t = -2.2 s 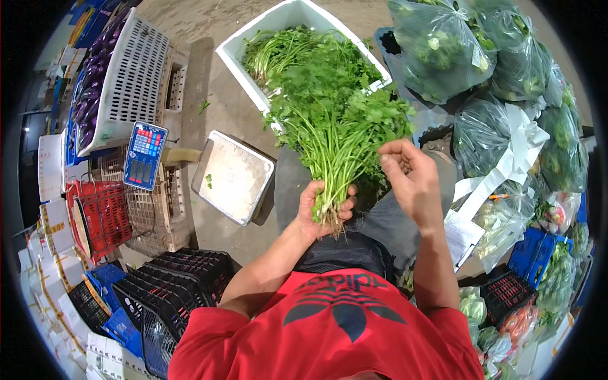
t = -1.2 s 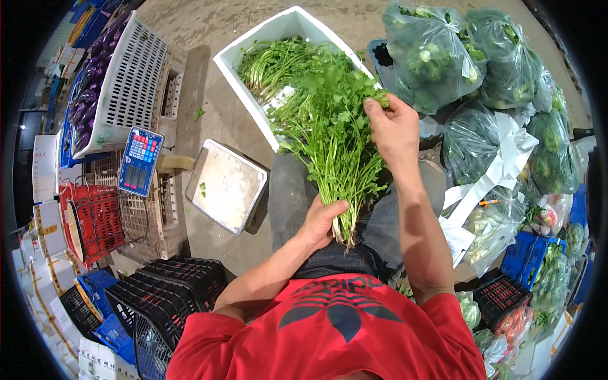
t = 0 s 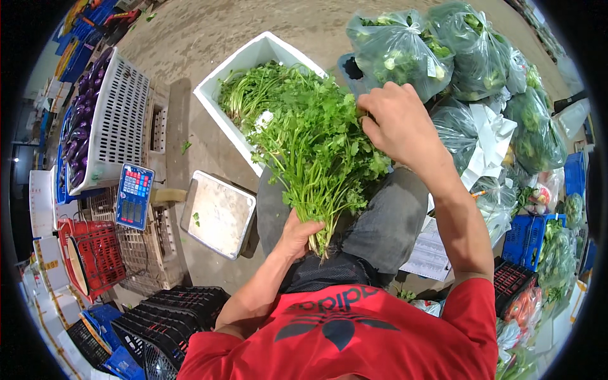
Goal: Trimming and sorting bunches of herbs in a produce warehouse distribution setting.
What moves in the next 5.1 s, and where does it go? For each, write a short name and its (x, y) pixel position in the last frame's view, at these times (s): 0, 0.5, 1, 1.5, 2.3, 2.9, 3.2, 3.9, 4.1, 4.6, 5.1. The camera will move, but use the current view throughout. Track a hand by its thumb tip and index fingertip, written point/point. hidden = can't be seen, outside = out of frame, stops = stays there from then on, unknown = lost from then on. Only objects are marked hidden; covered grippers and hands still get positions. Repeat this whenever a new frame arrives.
bunch of cilantro: (318, 157) (314, 158) (333, 154) (321, 167) (307, 164) (307, 173) (308, 173) (298, 163) (299, 163) (290, 163) (295, 161)
left hand: (324, 223)/(323, 198) (320, 210)/(310, 188) (321, 254)/(312, 203) (330, 228)/(329, 207) (321, 233)/(320, 211) (327, 231)/(331, 203) (328, 232)/(330, 203) (302, 200)/(317, 186) (311, 194)/(319, 180) (309, 213)/(309, 190) (315, 218)/(312, 194)
right hand: (368, 118)/(370, 112) (401, 164)/(397, 161) (331, 197)/(324, 185) (319, 204)/(322, 184) (346, 190)/(340, 184) (340, 184)/(337, 170) (337, 179)/(334, 168) (352, 239)/(349, 232) (331, 255)/(330, 248) (371, 179)/(369, 166) (333, 159)/(333, 152)

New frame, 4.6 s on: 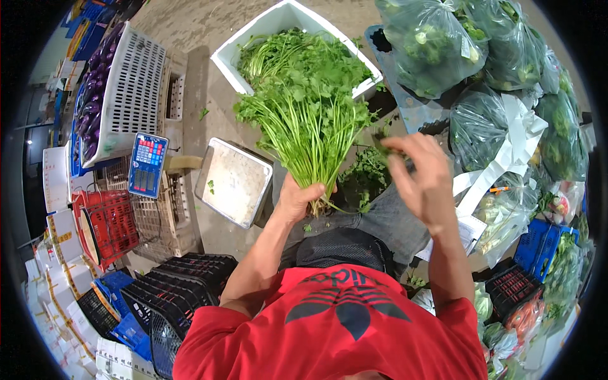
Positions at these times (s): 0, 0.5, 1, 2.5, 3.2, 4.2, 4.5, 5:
bunch of cilantro: (309, 133) (315, 131) (308, 134) (320, 132) (299, 124) (345, 145) (342, 147) (334, 151)
left hand: (326, 189)/(328, 163) (332, 194)/(331, 168) (330, 183)/(328, 158) (339, 203)/(341, 180) (325, 180)/(324, 161) (340, 209)/(342, 183) (325, 202)/(342, 182) (337, 197)/(340, 176)
right hand: (396, 158)/(395, 144) (356, 132)/(357, 125) (364, 152)/(362, 144) (327, 125)/(336, 122) (392, 179)/(392, 164) (356, 174)/(334, 181) (353, 173)/(329, 185) (352, 184)/(347, 172)

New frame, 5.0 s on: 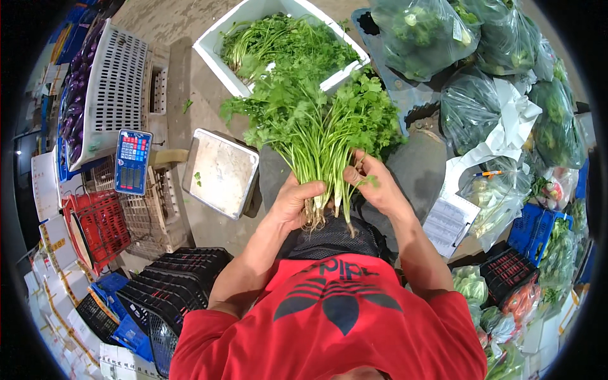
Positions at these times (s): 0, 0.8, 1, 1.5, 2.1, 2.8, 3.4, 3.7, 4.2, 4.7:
bunch of cilantro: (321, 135) (313, 131) (310, 130) (314, 131) (317, 132) (315, 133) (313, 130) (302, 124) (325, 126) (362, 136)
left hand: (326, 183)/(329, 161) (320, 183)/(330, 164) (318, 184)/(330, 167) (316, 183)/(328, 164) (320, 180)/(326, 158) (321, 193)/(336, 168) (305, 167)/(322, 153) (296, 174)/(318, 157) (310, 204)/(309, 168) (336, 218)/(317, 173)
right hand: (341, 169)/(335, 157) (358, 136)/(366, 126) (368, 133)/(372, 130) (428, 130)/(426, 132) (357, 200)/(359, 199) (337, 123)/(330, 114) (355, 204)/(355, 199) (383, 191)/(381, 178) (313, 213)/(308, 172) (340, 178)/(317, 162)

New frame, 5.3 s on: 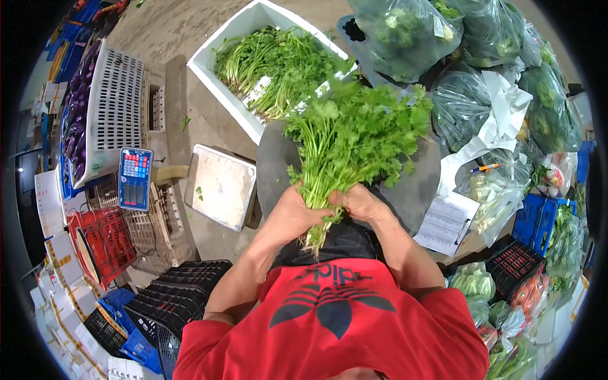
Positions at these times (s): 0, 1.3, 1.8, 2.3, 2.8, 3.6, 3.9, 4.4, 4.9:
bunch of cilantro: (342, 150) (313, 137) (303, 128) (319, 132) (357, 122) (364, 131) (364, 137) stops
left hand: (332, 214)/(333, 186) (328, 189)/(325, 170) (321, 175)/(305, 155) (326, 197)/(315, 181) (347, 224)/(342, 182) (355, 169)/(364, 141) (343, 166)/(339, 151) (361, 119)/(350, 105) (339, 105)/(341, 84)
right hand: (330, 193)/(312, 180) (335, 151)/(342, 152) (353, 221)/(358, 216) (308, 204)/(308, 177) (360, 168)/(334, 154) (348, 187)/(350, 155) (361, 189)/(344, 155) (345, 181)/(341, 156) (346, 180)/(340, 156)

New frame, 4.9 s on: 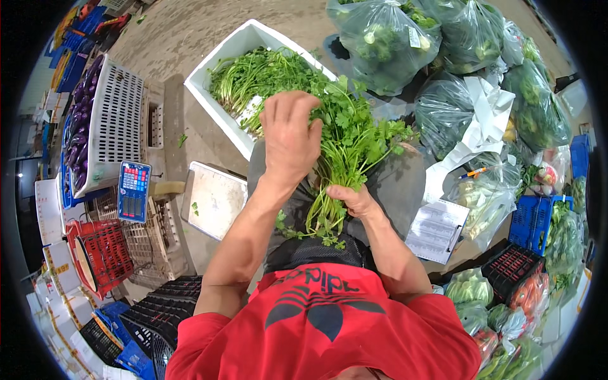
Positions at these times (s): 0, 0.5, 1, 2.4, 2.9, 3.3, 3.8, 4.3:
bunch of cilantro: (347, 150) (346, 142) (351, 142) (360, 143) (377, 136) (394, 134) (357, 140) (326, 143)
left hand: (315, 119)/(314, 99) (358, 146)/(356, 139) (346, 192)/(347, 186) (295, 142)/(298, 141) (232, 174)/(233, 175) (239, 169)/(239, 168) (344, 191)/(343, 174) (314, 188)/(312, 169)
right hand: (328, 190)/(322, 168) (323, 181)/(321, 166) (340, 172)/(333, 164) (363, 158)/(344, 149) (385, 161)/(370, 144) (407, 166)/(390, 147) (349, 179)/(337, 158) (343, 158)/(324, 154)

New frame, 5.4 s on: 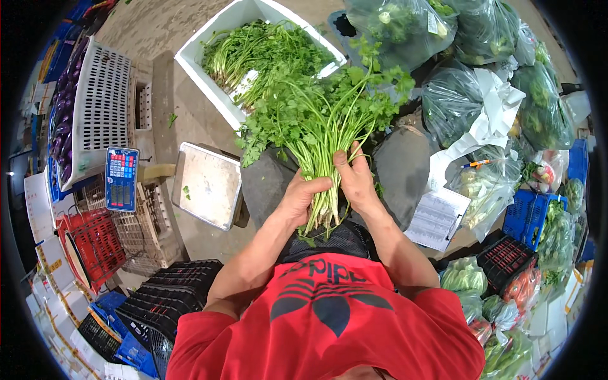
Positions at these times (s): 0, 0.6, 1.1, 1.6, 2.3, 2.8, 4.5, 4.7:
left hand: (330, 181)/(329, 160) (329, 183)/(336, 167) (333, 186)/(339, 165) (325, 180)/(334, 167) (322, 171)/(330, 161) (320, 164)/(330, 166) (321, 172)/(324, 165) (329, 175)/(324, 155)
right hand: (338, 150)/(336, 141) (335, 162)/(338, 149) (342, 145)/(344, 136) (353, 138)/(350, 137) (338, 157)/(339, 153) (317, 232)/(309, 223) (388, 143)/(390, 140) (376, 151)/(372, 143)

